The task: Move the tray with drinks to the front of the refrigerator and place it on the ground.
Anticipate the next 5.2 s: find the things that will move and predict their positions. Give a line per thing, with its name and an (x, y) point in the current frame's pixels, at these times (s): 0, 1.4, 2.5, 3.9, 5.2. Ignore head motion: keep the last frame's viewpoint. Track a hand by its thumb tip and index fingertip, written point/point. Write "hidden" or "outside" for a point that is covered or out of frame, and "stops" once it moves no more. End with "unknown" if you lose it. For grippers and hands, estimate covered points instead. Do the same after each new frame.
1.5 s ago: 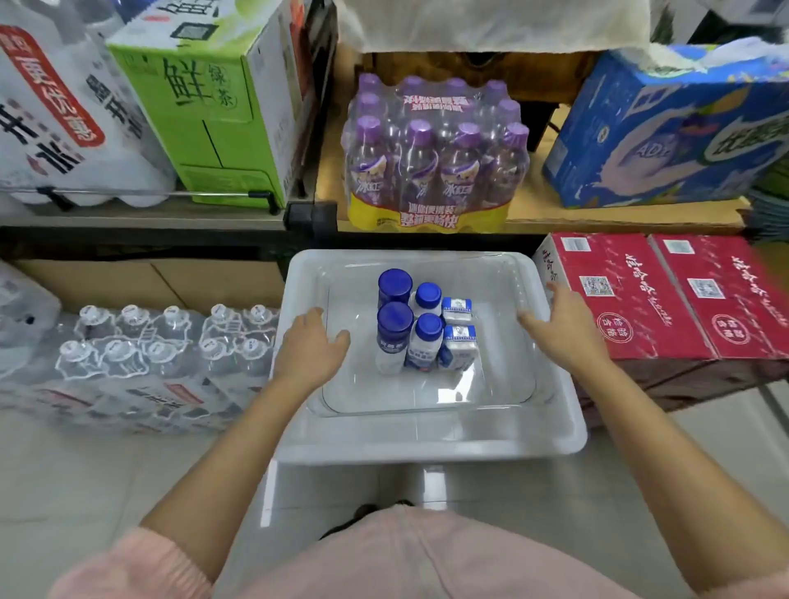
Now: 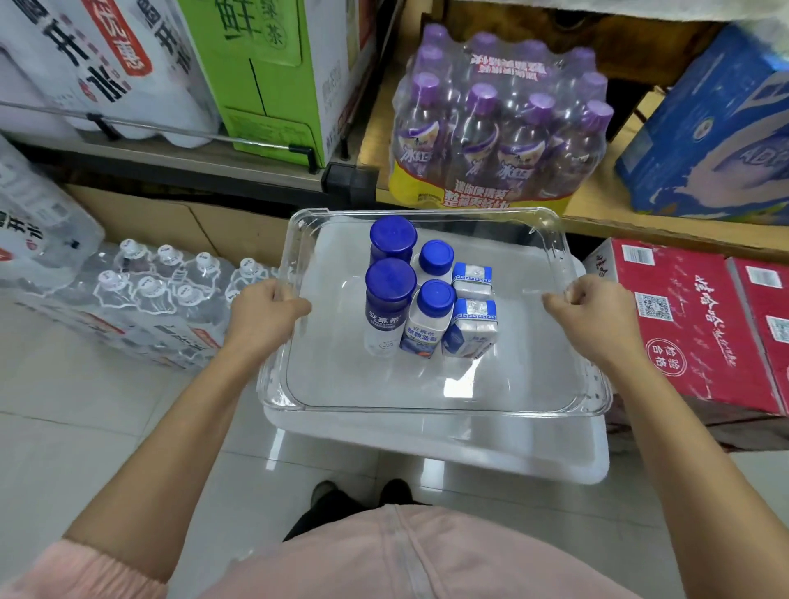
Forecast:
clear plastic tray: (432, 319) outside outside outside outside
tall blue-capped yogurt bottle: (388, 305) outside outside outside outside
tall blue-capped yogurt bottle: (392, 241) outside outside outside outside
small blueberry yogurt bottle: (428, 319) outside outside outside outside
small blueberry yogurt bottle: (434, 262) outside outside outside outside
small blue and white yogurt carton: (472, 327) outside outside outside outside
small blue and white yogurt carton: (472, 280) outside outside outside outside
left hand: (298, 305)/(279, 310) outside outside outside outside
right hand: (547, 291)/(566, 310) outside outside unknown

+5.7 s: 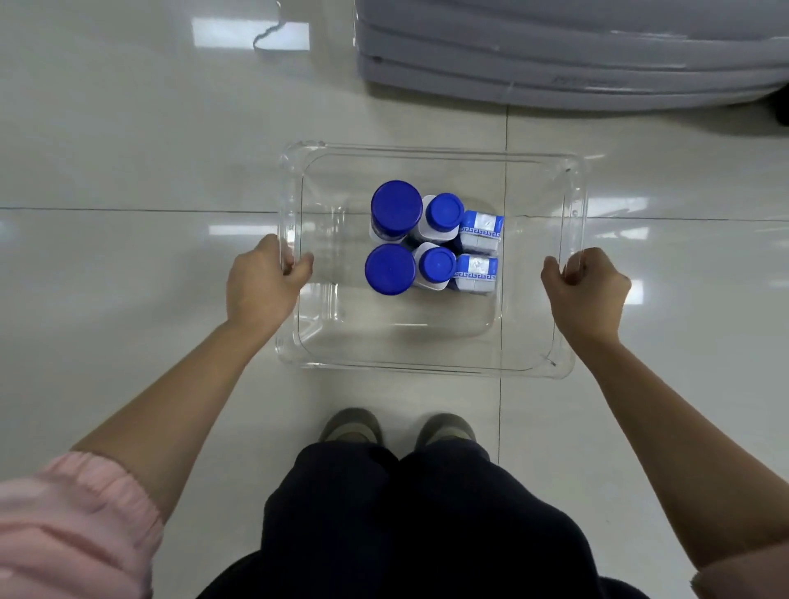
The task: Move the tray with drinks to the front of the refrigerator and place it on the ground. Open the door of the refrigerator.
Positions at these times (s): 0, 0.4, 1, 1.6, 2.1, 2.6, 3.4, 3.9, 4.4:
left hand: (310, 248)/(289, 264) (207, 230)/(209, 196) unknown
right hand: (550, 253)/(568, 275) (713, 199)/(718, 176) unknown

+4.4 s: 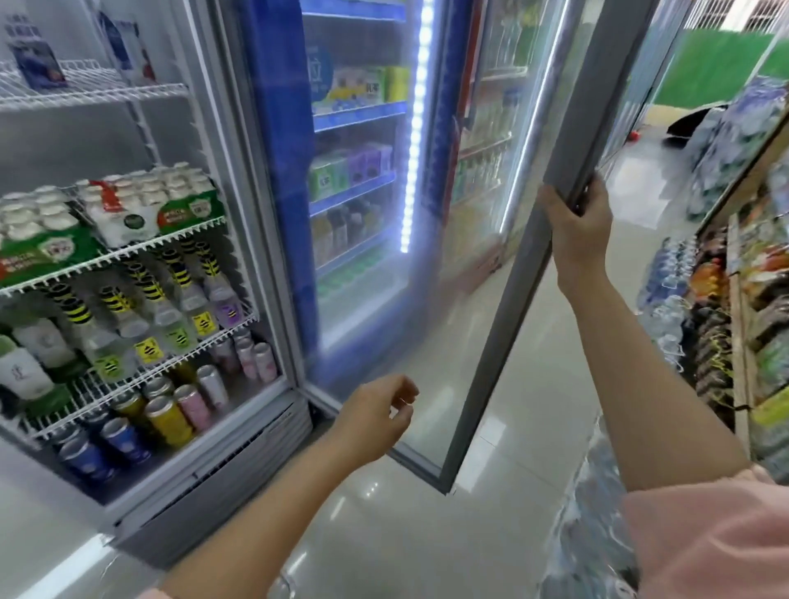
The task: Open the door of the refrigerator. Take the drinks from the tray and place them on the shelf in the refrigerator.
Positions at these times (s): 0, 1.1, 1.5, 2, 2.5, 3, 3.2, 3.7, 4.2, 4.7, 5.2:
tall blue-capped yogurt bottle: outside outside outside outside (124, 575) outside outside outside outside outside outside
gray-framed glass refrigerator door: (419, 235) (281, 427) stops
left hand: (407, 410)/(417, 400) outside outside outside outside outside outside outside outside outside outside
right hand: (542, 191)/(561, 177) (200, 540)/(201, 534) outside/(202, 593) outside (136, 587)/(128, 572) outside outside outside outside outside outside

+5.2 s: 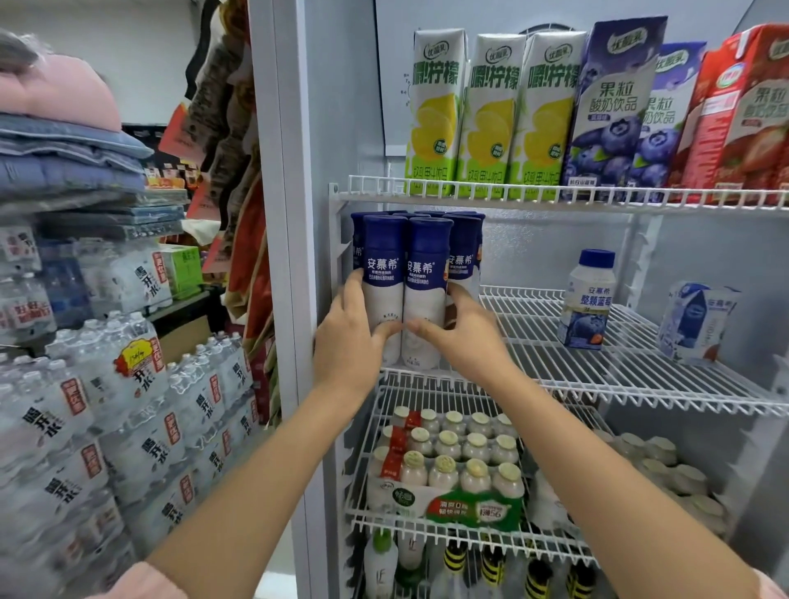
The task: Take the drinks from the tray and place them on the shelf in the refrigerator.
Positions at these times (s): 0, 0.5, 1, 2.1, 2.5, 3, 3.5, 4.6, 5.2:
small blueberry yogurt bottle: outside outside outside outside outside outside outside (560, 308) (549, 316)
small blueberry yogurt bottle: outside outside outside outside outside outside outside (628, 312) (606, 320)
left hand: (398, 317)/(357, 267) (384, 343)/(366, 308) outside outside outside outside outside (596, 310)/(561, 294) (572, 350)/(543, 306)
right hand: (406, 318)/(430, 281) (421, 338)/(438, 322) outside outside outside outside outside (630, 293)/(609, 280) (582, 347)/(605, 314)

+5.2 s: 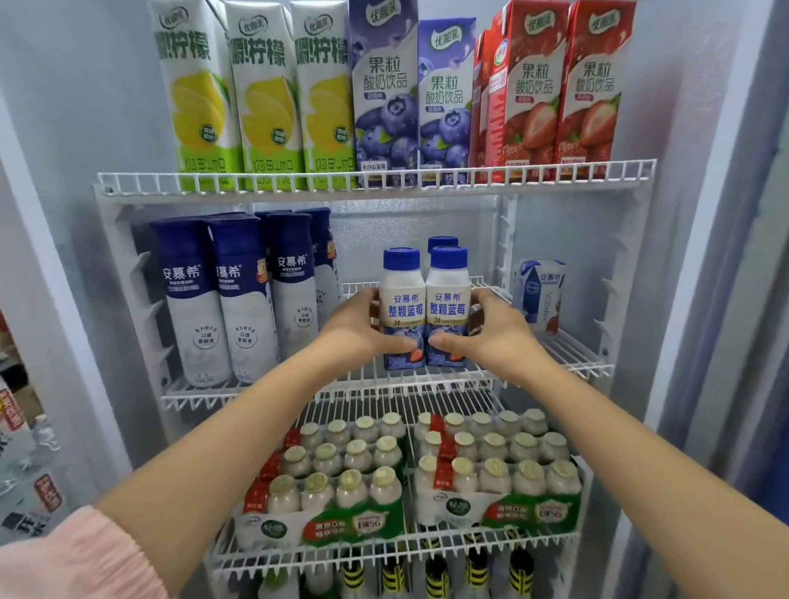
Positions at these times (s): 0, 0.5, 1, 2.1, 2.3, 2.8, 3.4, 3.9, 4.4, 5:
small blueberry yogurt bottle: (448, 306) (447, 302) hidden hidden hidden hidden hidden hidden hidden (453, 289)
small blue and white yogurt carton: outside outside outside outside outside outside outside outside outside (497, 336)
small blue and white yogurt carton: outside outside outside outside outside outside outside outside outside (569, 328)
left hand: (420, 341)/(395, 299) (408, 336)/(383, 306) outside outside outside outside outside outside outside (524, 305)/(501, 292)
right hand: (429, 337)/(453, 300) (444, 322)/(470, 304) outside outside outside outside outside outside outside (558, 305)/(546, 295)

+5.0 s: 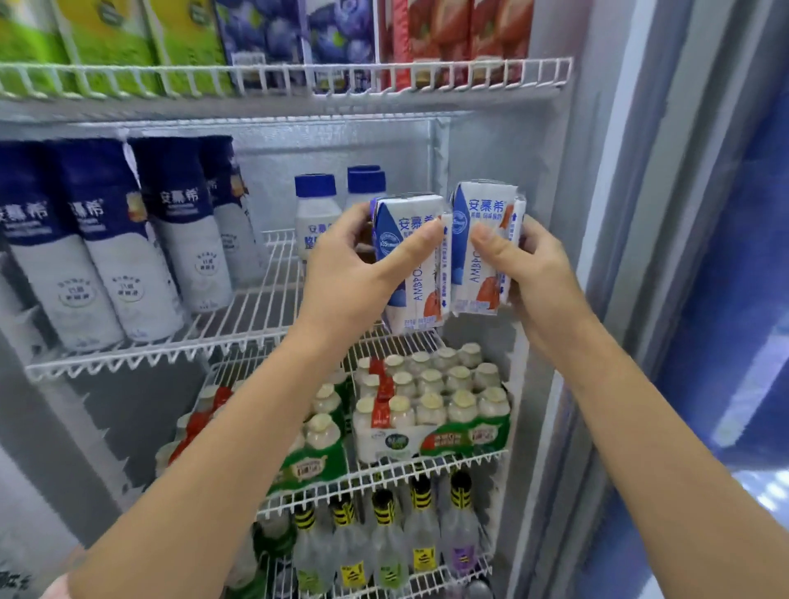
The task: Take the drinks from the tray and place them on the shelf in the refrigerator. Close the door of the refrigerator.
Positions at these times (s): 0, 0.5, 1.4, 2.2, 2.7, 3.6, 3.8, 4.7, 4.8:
small blue and white yogurt carton: (411, 263) (435, 246) (429, 239) (430, 244) (430, 244) hidden hidden hidden hidden
small blue and white yogurt carton: (483, 248) (487, 237) (480, 229) (477, 240) (477, 240) hidden hidden hidden hidden
left hand: (435, 226)/(415, 216) (461, 221)/(426, 210) (435, 255)/(405, 248) (433, 257)/(406, 253) outside unknown
right hand: (472, 224)/(464, 218) (473, 235)/(489, 211) (470, 253)/(491, 234) (504, 265)/(502, 248) outside unknown

